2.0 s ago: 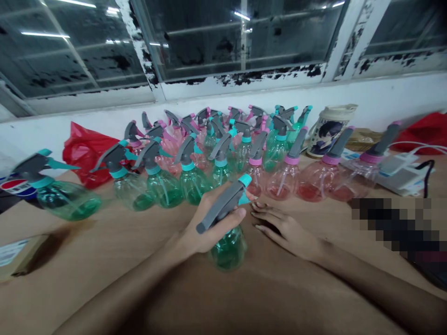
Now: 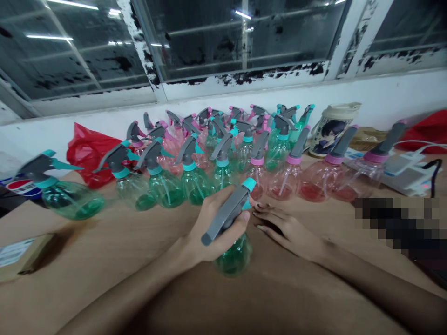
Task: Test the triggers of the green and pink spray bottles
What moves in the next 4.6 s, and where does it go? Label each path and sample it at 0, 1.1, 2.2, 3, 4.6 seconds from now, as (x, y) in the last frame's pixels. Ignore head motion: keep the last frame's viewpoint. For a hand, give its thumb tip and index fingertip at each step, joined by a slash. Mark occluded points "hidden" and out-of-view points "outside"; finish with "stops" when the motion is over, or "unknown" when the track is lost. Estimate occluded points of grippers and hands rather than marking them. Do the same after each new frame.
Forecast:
right hand: (263, 229)/(253, 214) (264, 229)/(254, 216) (263, 229)/(253, 215) (263, 229)/(253, 216) (128, 209)/(137, 191)

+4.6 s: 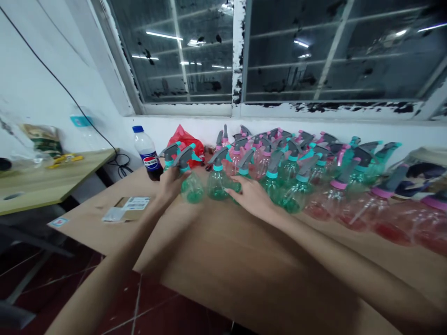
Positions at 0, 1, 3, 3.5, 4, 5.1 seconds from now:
green spray bottle: (219, 179) (217, 178) (329, 230) (339, 230) (339, 227) (343, 228)
right hand: (229, 189)/(230, 178) (211, 181)/(225, 170) (333, 249)/(326, 230) (334, 249)/(326, 229) (338, 248)/(325, 235) (339, 247)/(326, 234)

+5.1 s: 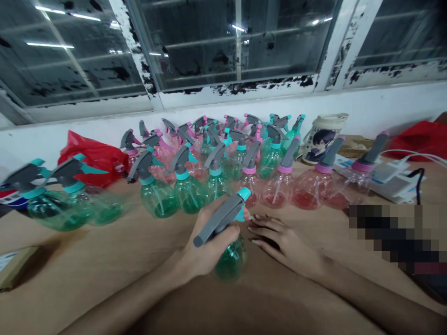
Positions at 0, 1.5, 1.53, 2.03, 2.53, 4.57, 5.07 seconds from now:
green spray bottle: (228, 243) (226, 238) (226, 238) (224, 238) (225, 237) stops
left hand: (234, 225)/(233, 227) (239, 217)/(237, 212) (238, 217)/(236, 214) (240, 213)/(234, 217) (233, 219)/(232, 218) (240, 224)/(245, 199) (244, 235)/(243, 196)

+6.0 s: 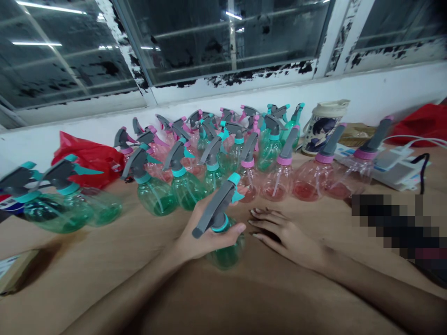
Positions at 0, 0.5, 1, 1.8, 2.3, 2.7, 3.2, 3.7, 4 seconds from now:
green spray bottle: (224, 231) (222, 232) (106, 241) (122, 207) (119, 205) (117, 204) (119, 199) stops
green spray bottle: (152, 188) (152, 188) (152, 188) (152, 188) (151, 198) (147, 215) (150, 260) (206, 263) (220, 252)
left hand: (241, 225)/(239, 189) (230, 238)/(226, 202) (104, 240)/(104, 225) (118, 205)/(119, 196) unknown
right hand: (260, 237)/(249, 225) (260, 237)/(249, 226) (241, 235)/(237, 226) (133, 208)/(154, 174) (133, 203)/(159, 185) (125, 225)/(159, 197) (147, 275)/(165, 232) (206, 312)/(208, 234) (258, 240)/(251, 216)

